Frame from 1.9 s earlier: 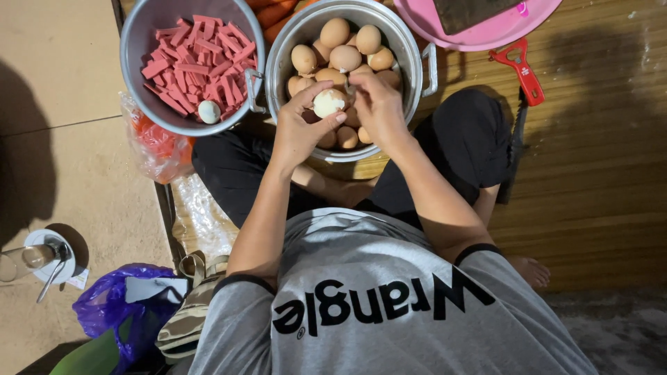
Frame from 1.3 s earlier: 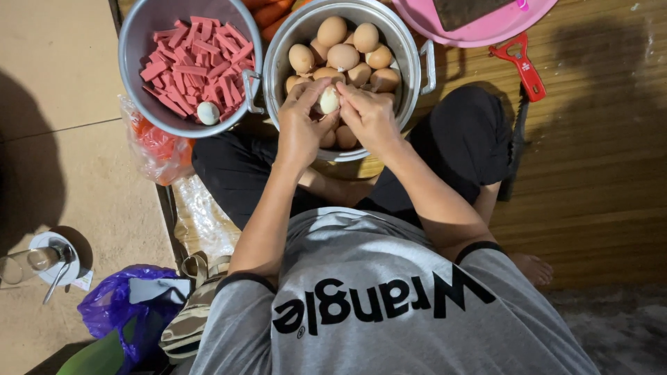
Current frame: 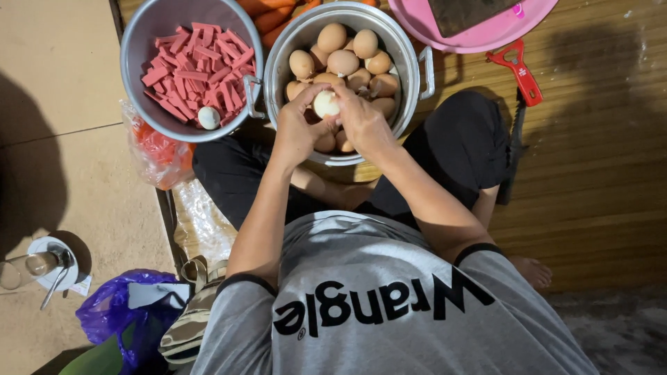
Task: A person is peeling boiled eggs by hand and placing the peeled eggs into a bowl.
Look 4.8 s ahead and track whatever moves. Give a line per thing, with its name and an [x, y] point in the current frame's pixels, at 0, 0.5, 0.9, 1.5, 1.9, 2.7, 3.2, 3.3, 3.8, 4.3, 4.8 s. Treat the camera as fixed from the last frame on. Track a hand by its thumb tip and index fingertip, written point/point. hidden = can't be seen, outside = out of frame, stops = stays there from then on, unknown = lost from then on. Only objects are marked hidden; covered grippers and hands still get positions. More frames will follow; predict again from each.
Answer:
left hand: [343, 117]/[329, 83] [339, 119]/[323, 85] [342, 123]/[332, 88] [338, 124]/[328, 84] [333, 113]/[316, 70] [335, 112]/[323, 79] [335, 114]/[324, 83] [336, 118]/[324, 83] [340, 120]/[322, 85] [339, 124]/[330, 91] [334, 119]/[322, 81]
right hand: [336, 107]/[330, 85] [333, 104]/[328, 85] [336, 107]/[332, 93] [356, 92]/[352, 88] [332, 106]/[330, 82] [334, 103]/[332, 85] [348, 98]/[341, 92] [349, 97]/[343, 93] [339, 99]/[335, 93] [331, 105]/[334, 105] [354, 93]/[350, 90]

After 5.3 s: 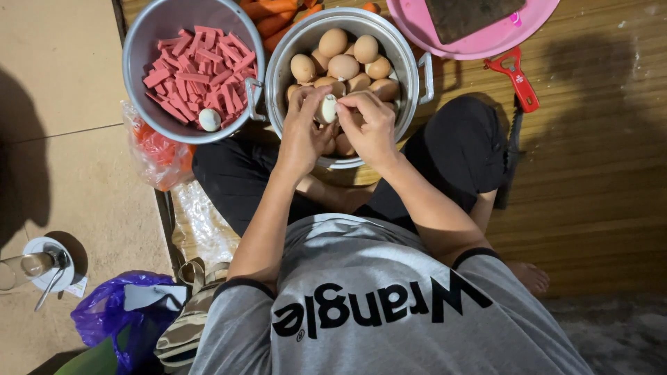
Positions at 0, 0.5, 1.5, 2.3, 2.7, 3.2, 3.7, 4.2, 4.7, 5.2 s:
boiled egg: [327, 108] [329, 111] [320, 102] [321, 100] [318, 102] [319, 105] [323, 109] [319, 118] [308, 108] [246, 92]
left hand: [337, 123]/[330, 89] [343, 126]/[332, 88] [330, 108]/[313, 75] [317, 98]/[314, 79] [310, 102]/[316, 87] [329, 117]/[318, 86] [332, 120]/[322, 88] [319, 129]/[330, 94] [318, 111]/[308, 74] [242, 82]/[259, 78]
right hand: [334, 104]/[338, 104] [348, 97]/[348, 99] [333, 109]/[332, 90] [348, 98]/[339, 86] [347, 98]/[341, 84] [332, 114]/[327, 93] [339, 106]/[331, 90] [364, 93]/[355, 88] [347, 101]/[341, 92] [354, 105]/[342, 94]

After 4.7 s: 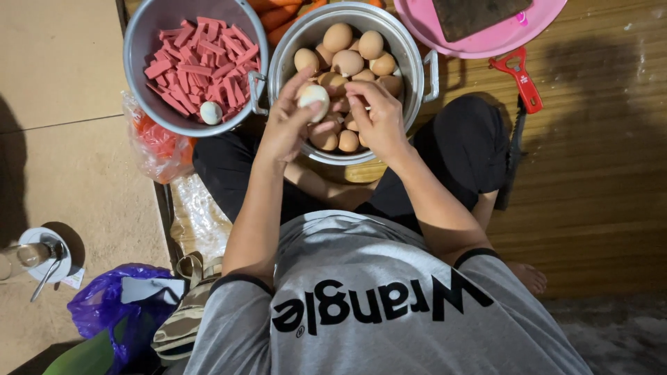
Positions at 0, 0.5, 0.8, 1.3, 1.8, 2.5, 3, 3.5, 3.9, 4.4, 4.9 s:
boiled egg: [313, 102] [251, 85] [146, 47] [184, 20] [210, 23] stops
boiled egg: [347, 63] [347, 63] [347, 63] [345, 75] [342, 89] [338, 139] [335, 118] [328, 107] [343, 114] [328, 92] [327, 92]
left hand: [323, 106]/[314, 68] [246, 74]/[264, 70] [156, 54]/[135, 30] [197, 28]/[174, 6] [219, 66]/[198, 42] [257, 97]/[247, 79] [304, 125]/[274, 81] [326, 122]/[313, 89] [302, 116]/[281, 70] [332, 115]/[311, 73] [334, 109]/[312, 71]
right hand: [353, 96]/[347, 86] [359, 101]/[347, 89] [353, 90]/[340, 83] [326, 69]/[333, 58] [328, 78]/[327, 81] [335, 155]/[341, 132] [333, 112]/[336, 111] [324, 119]/[321, 82] [326, 131]/[334, 100] [319, 101]/[322, 78] [330, 97]/[323, 74]

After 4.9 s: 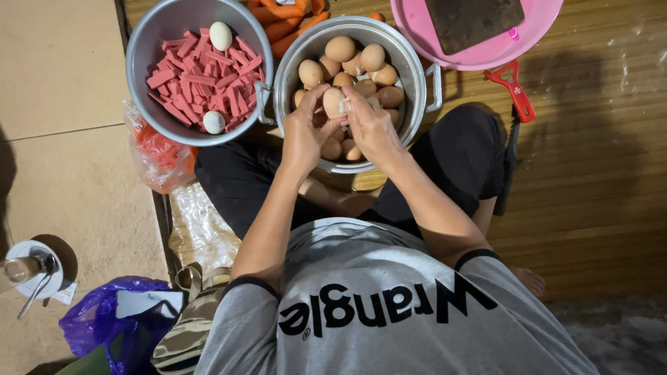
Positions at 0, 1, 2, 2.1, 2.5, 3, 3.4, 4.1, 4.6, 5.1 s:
left hand: [347, 119]/[325, 83] [347, 123]/[326, 83] [347, 131]/[326, 87] [351, 129]/[332, 89] [352, 126]/[334, 86] [352, 125]/[336, 90] [347, 127]/[329, 88] [349, 127]/[338, 93] [335, 122]/[330, 94] [351, 125]/[340, 94]
right hand: [344, 108]/[338, 86] [339, 109]/[337, 89] [357, 96]/[355, 86] [346, 103]/[344, 87] [349, 108]/[345, 86] [351, 110]/[349, 85] [359, 99]/[349, 85] [351, 105]/[342, 91] [370, 94]/[365, 92] [340, 111]/[336, 90]

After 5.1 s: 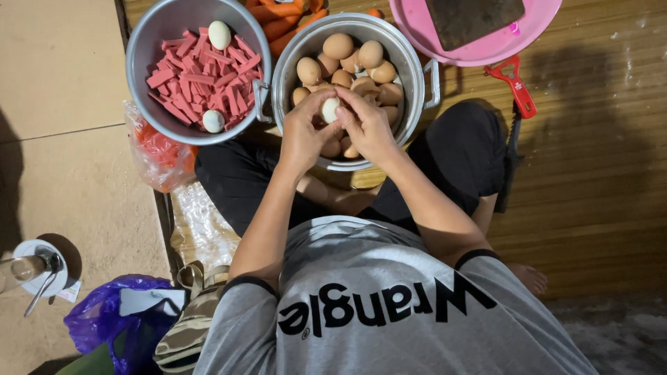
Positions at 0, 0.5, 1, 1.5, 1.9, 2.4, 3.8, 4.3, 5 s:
boiled egg: [331, 109] [327, 107] [333, 107] [332, 103] [329, 103] [319, 104] [191, 49] stops
boiled egg: [338, 46] [338, 46] [338, 46] [338, 46] [338, 46] [338, 46] [328, 48] [346, 103] [331, 154]
left hand: [349, 122]/[337, 90] [343, 119]/[328, 87] [342, 120]/[328, 70] [341, 116]/[326, 83] [332, 101]/[325, 83] [302, 91]/[329, 99] [202, 45]/[184, 42] [256, 95]/[245, 82] [254, 94]/[242, 75]
right hand: [338, 108]/[334, 87] [363, 88]/[348, 80] [351, 100]/[346, 84] [358, 93]/[342, 85] [347, 105]/[345, 87] [364, 104]/[352, 90] [318, 62]/[338, 36] [338, 115]/[352, 87] [319, 171]/[334, 140]

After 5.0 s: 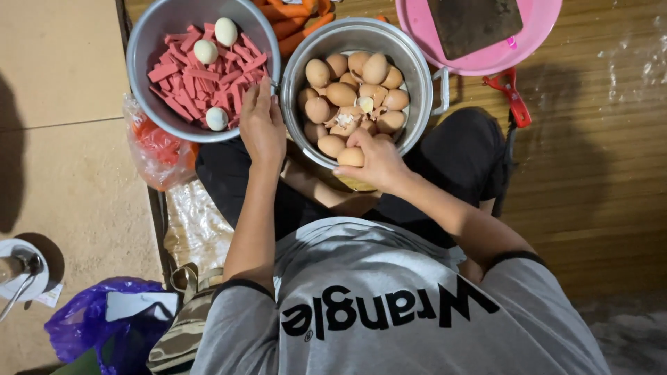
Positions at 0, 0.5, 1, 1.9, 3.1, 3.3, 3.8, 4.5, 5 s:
boiled egg: [351, 157] [349, 149] [350, 108] [331, 22] [353, 107] [353, 105] [355, 108] [350, 112] [348, 115]
left hand: [272, 95]/[262, 76] [278, 97]/[265, 75] [368, 129]/[344, 83] [280, 106]/[273, 86] [363, 124]/[347, 77] [361, 122]/[350, 79] [369, 121]/[356, 84] [359, 121]/[350, 94] [359, 127]/[348, 99]
right hand: [335, 174]/[350, 144] [339, 165]/[352, 138] [363, 97]/[348, 101] [328, 38]/[333, 5] [361, 112]/[358, 88] [357, 114]/[360, 84] [355, 113]/[353, 94] [359, 119]/[360, 95] [365, 111]/[361, 98]

